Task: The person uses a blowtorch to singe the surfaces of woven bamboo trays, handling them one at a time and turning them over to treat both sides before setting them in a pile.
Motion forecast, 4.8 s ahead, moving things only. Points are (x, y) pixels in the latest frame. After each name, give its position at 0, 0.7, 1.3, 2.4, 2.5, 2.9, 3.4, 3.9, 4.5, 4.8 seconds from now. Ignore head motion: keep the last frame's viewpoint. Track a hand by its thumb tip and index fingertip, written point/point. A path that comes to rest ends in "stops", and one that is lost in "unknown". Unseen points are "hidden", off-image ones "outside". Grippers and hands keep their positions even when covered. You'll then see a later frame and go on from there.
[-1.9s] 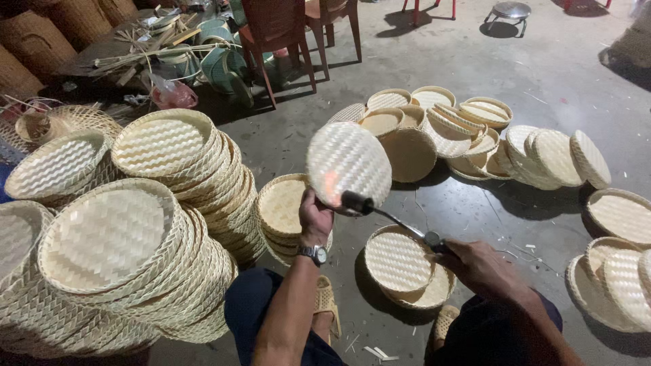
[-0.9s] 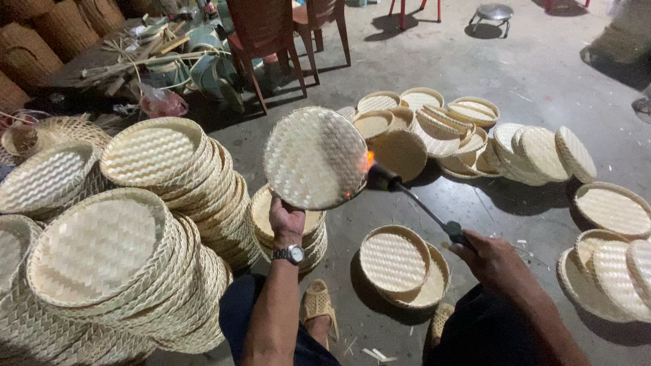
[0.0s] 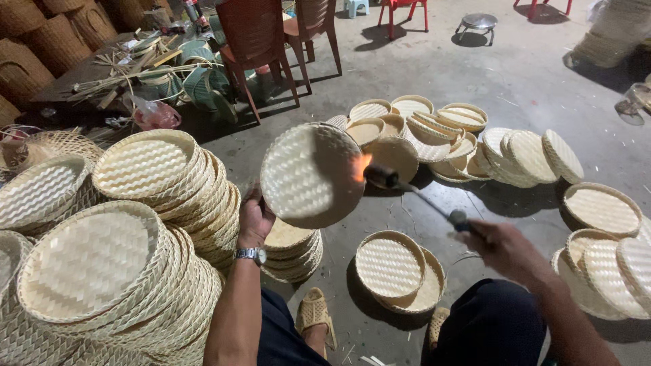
blowtorch: (425, 199) (411, 205) (443, 190) (468, 203) (468, 203) (459, 203) (463, 208) (463, 201) (471, 204) (464, 205)
round woven bamboo tray: (312, 175) (339, 187) (317, 180) (284, 217) (284, 216) (279, 225) (282, 221) (281, 215) stops
left hand: (254, 180)/(266, 176) (290, 187)/(302, 189) (296, 180)/(300, 174) (299, 238)/(281, 232) (274, 228)/(246, 223) (247, 242)/(236, 239) (246, 238)/(236, 239) (359, 258)/(342, 241) (369, 278)/(353, 283) (372, 277)/(362, 282)
right hand: (462, 241)/(455, 233) (450, 238)/(444, 231) (470, 223)/(474, 220) (491, 233)/(500, 230) (493, 234)/(499, 227) (485, 234)/(493, 231) (488, 238)/(501, 237) (486, 232)/(496, 230) (494, 239)/(503, 239) (487, 239)/(497, 240)

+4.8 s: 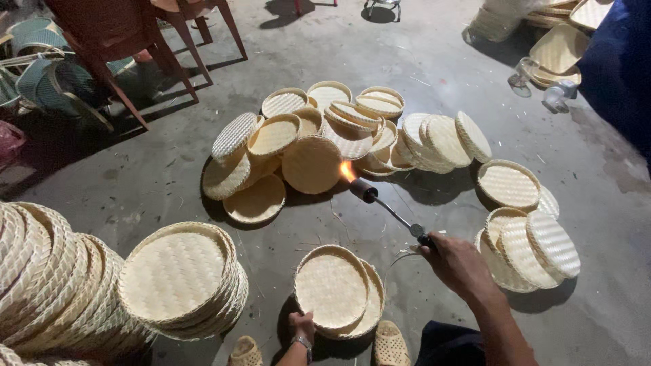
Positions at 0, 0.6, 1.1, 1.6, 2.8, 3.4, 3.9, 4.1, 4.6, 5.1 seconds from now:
blowtorch: (395, 213) (382, 206) (374, 194) (313, 224) (339, 192) (345, 186) (342, 181) (319, 182) (342, 185) (332, 186)
round woven bamboo tray: (331, 287) (323, 266) (216, 176) (189, 168) (213, 178) (235, 197) (247, 210) (257, 214) (253, 213) (251, 206)
left hand: (312, 296)/(303, 301) (308, 282)/(304, 283) (201, 209)/(196, 220) (190, 212)/(184, 220) (190, 210)/(193, 211) (205, 213)/(204, 222) (214, 216)/(212, 221) (221, 216)/(217, 220) (219, 216)/(216, 225) (220, 217)/(218, 226)
right hand: (421, 248)/(430, 246) (406, 240)/(416, 240) (403, 232)/(409, 226) (354, 250)/(361, 240) (372, 221)/(377, 217) (374, 219)/(379, 214) (369, 213)/(373, 205) (348, 213)/(352, 203) (370, 217)/(372, 211) (354, 221)/(360, 215)

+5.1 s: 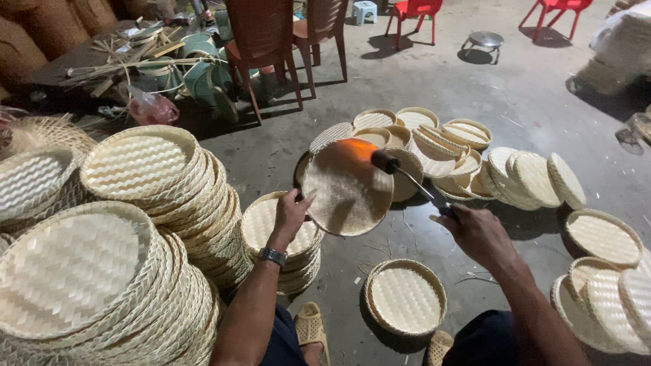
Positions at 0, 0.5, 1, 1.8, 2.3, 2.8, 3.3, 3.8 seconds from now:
blowtorch: (419, 186) (440, 154) (457, 133) (403, 189) (377, 217) (389, 213) (400, 204) (408, 206)
round woven bamboo tray: (348, 187) (358, 177) (402, 205) (362, 204) (321, 169) (298, 158) (302, 163) (312, 176)
left hand: (314, 195)/(311, 202) (328, 203)/(325, 204) (357, 243)/(375, 228) (310, 188)/(320, 194) (271, 185)/(284, 187) (253, 189)/(260, 185) (253, 183)/(259, 185) (261, 183)/(265, 183)
right hand: (435, 220)/(440, 218) (453, 203)/(456, 196) (458, 188)/(459, 188) (433, 227)/(432, 224) (413, 252)/(413, 247) (418, 251)/(428, 256) (429, 237)/(436, 238) (438, 235)/(439, 234)

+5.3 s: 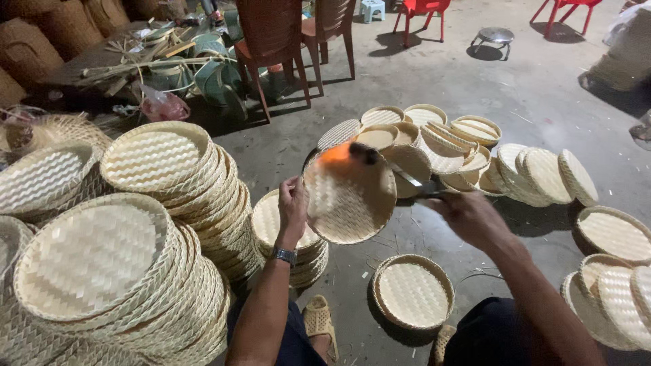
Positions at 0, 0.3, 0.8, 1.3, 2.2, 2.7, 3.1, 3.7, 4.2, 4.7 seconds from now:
blowtorch: (402, 174) (419, 189) (439, 169) (459, 149) (444, 182) (430, 187) (418, 189) (444, 188) (430, 199) (428, 185)
round woven bamboo tray: (349, 193) (354, 204) (395, 245) (385, 200) (365, 179) (362, 173) (362, 169) (353, 162) (358, 163) (368, 178)
left hand: (299, 179)/(301, 179) (309, 191)/(314, 182) (387, 247)/(393, 238) (380, 186)/(377, 189) (324, 173)/(329, 174) (317, 168)/(323, 169) (312, 168)/(317, 168) (301, 167)/(307, 167) (306, 167)/(316, 163) (335, 177)/(344, 172)
right hand: (431, 204)/(427, 204) (465, 223)/(459, 225) unknown

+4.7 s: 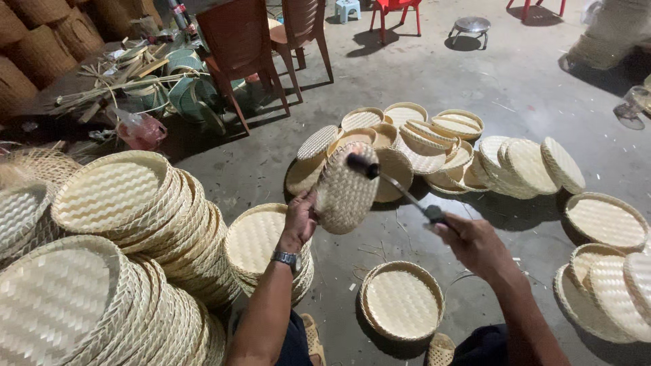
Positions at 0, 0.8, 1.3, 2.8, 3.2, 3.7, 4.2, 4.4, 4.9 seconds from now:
blowtorch: (404, 192) (379, 226) (402, 215) (435, 203) (431, 205) (437, 206) (435, 209) stops
round woven bamboo tray: (347, 187) (316, 178) (309, 175) (285, 211) (272, 230) (273, 235) (268, 239) (272, 237) (273, 235)
left hand: (313, 189)/(321, 183) (283, 190)/(289, 179) (265, 192)/(274, 182) (301, 239)/(297, 247) (289, 259)/(288, 263) (263, 244)/(240, 232) (236, 261)/(224, 255) (238, 257)/(230, 252) (258, 239)/(229, 230)
right hand: (436, 229)/(432, 222) (419, 255)/(419, 246) (437, 246)/(435, 243) (471, 237)/(475, 231) (465, 236)/(470, 226) (471, 237)/(475, 225) (466, 242)/(473, 236) (468, 242)/(476, 233) (471, 243)/(480, 236)

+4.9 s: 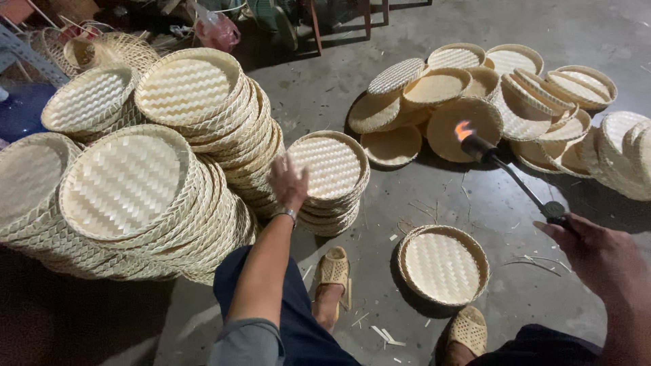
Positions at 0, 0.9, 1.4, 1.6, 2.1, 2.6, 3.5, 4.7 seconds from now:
blowtorch: (521, 185) (538, 197) (550, 200) (560, 209) (560, 212) (545, 211) (496, 204) (513, 187)
round woven bamboo tray: (444, 264) (444, 264) (442, 264) (438, 265) (437, 264) (457, 256) (406, 130) (400, 149)
left hand: (310, 166)/(285, 151) (338, 181)/(315, 161) (414, 271)/(407, 262) (411, 278)/(401, 270) (400, 270)/(386, 258) (429, 254)/(425, 256) (365, 153)/(365, 156) (355, 146)/(354, 146)
right hand: (547, 231)/(560, 226) (564, 246)/(570, 243) (577, 255)/(588, 243) (584, 264)/(594, 255) (580, 264)/(589, 257) (570, 263)/(574, 258) (517, 246)/(522, 245) (543, 231)/(537, 223)

